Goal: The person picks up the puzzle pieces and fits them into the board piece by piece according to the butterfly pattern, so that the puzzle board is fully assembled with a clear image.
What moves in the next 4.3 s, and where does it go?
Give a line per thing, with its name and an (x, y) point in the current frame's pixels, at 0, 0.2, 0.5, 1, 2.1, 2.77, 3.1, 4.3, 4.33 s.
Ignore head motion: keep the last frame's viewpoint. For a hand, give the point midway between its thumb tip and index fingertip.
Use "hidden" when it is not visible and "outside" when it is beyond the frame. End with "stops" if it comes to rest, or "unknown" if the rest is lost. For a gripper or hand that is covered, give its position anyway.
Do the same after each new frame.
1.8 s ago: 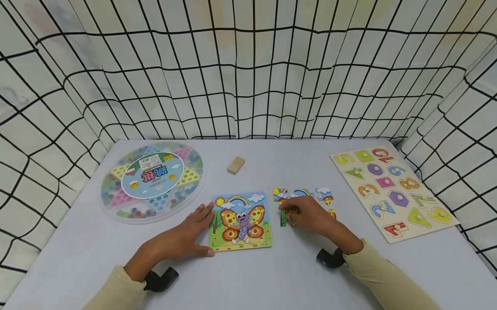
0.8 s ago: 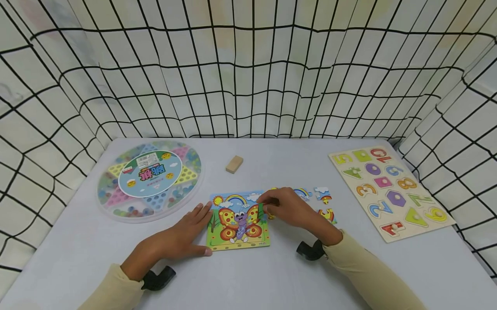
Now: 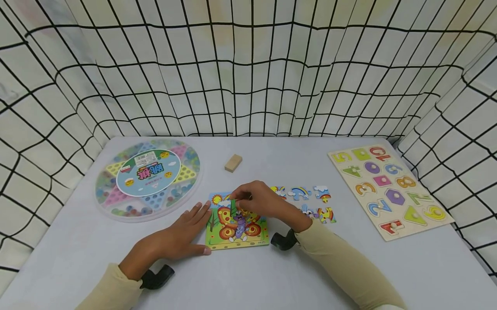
green plant and wing puzzle piece: (238, 208) (234, 209) (230, 210) (222, 214) (220, 218) stops
right hand: (224, 201) (220, 202) (216, 204) (210, 208) (207, 212) (210, 210) (221, 196) (275, 196) (277, 197)

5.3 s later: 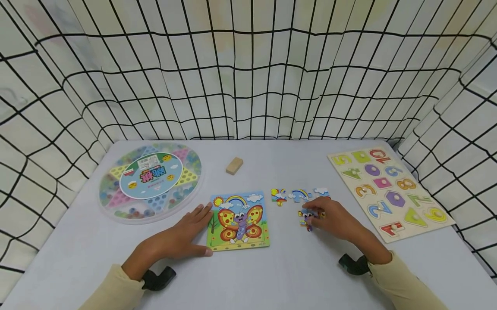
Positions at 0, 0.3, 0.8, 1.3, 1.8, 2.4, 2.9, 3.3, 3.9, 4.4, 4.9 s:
purple butterfly face puzzle piece: (308, 218) (309, 218) (307, 218) (306, 220) (308, 229) (309, 227) (307, 222) (305, 219) (297, 216) (282, 214) (268, 214)
right hand: (295, 213) (295, 215) (292, 214) (289, 217) (292, 222) (292, 228) (292, 222) (289, 217) (280, 212) (268, 206) (253, 207)

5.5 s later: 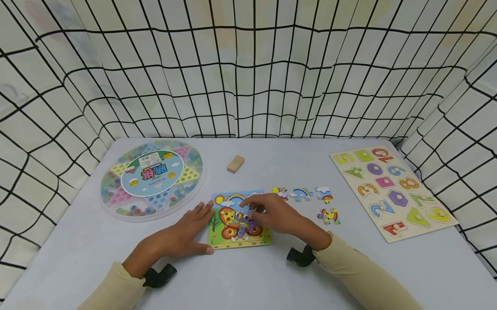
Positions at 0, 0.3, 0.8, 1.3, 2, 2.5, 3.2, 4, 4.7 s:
right hand: (235, 210) (231, 210) (230, 208) (228, 206) (224, 208) (226, 210) (226, 211) (253, 202) (288, 201)

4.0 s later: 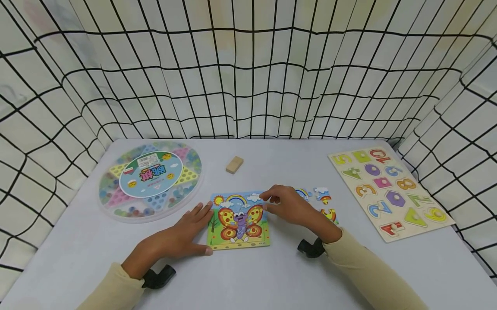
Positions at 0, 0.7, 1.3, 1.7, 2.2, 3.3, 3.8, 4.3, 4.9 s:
yellow and red wing puzzle piece: (329, 215) (329, 215) (329, 215) (329, 215) (327, 216) (328, 215) (326, 215) (311, 212) (286, 209)
right hand: (252, 202) (287, 202) (303, 207) (313, 210) (315, 212) (315, 214) (315, 213) (300, 208) (276, 205)

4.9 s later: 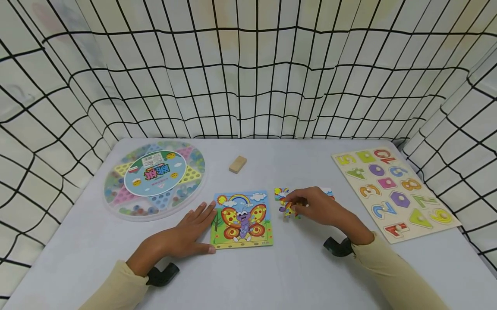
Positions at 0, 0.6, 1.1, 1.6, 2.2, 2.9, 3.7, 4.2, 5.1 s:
yellow and red wing puzzle piece: (290, 208) (264, 210) (256, 213) stops
right hand: (279, 205) (253, 206) (242, 210) (242, 211) (242, 212) (254, 196) (270, 189) stops

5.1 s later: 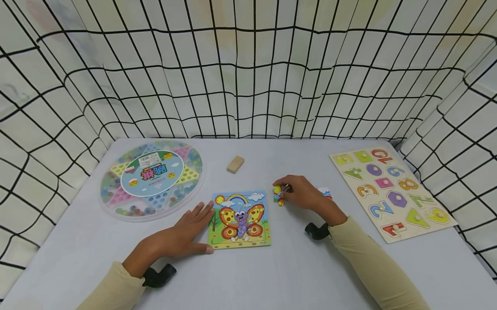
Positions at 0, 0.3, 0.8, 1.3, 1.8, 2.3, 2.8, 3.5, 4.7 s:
sun puzzle piece: (280, 193) (279, 194) (274, 192) (260, 191) (252, 192) (238, 193) (228, 196) (221, 199) (221, 201)
right hand: (267, 190) (267, 189) (262, 185) (249, 186) (240, 186) (227, 187) (218, 190) (212, 193) (210, 200)

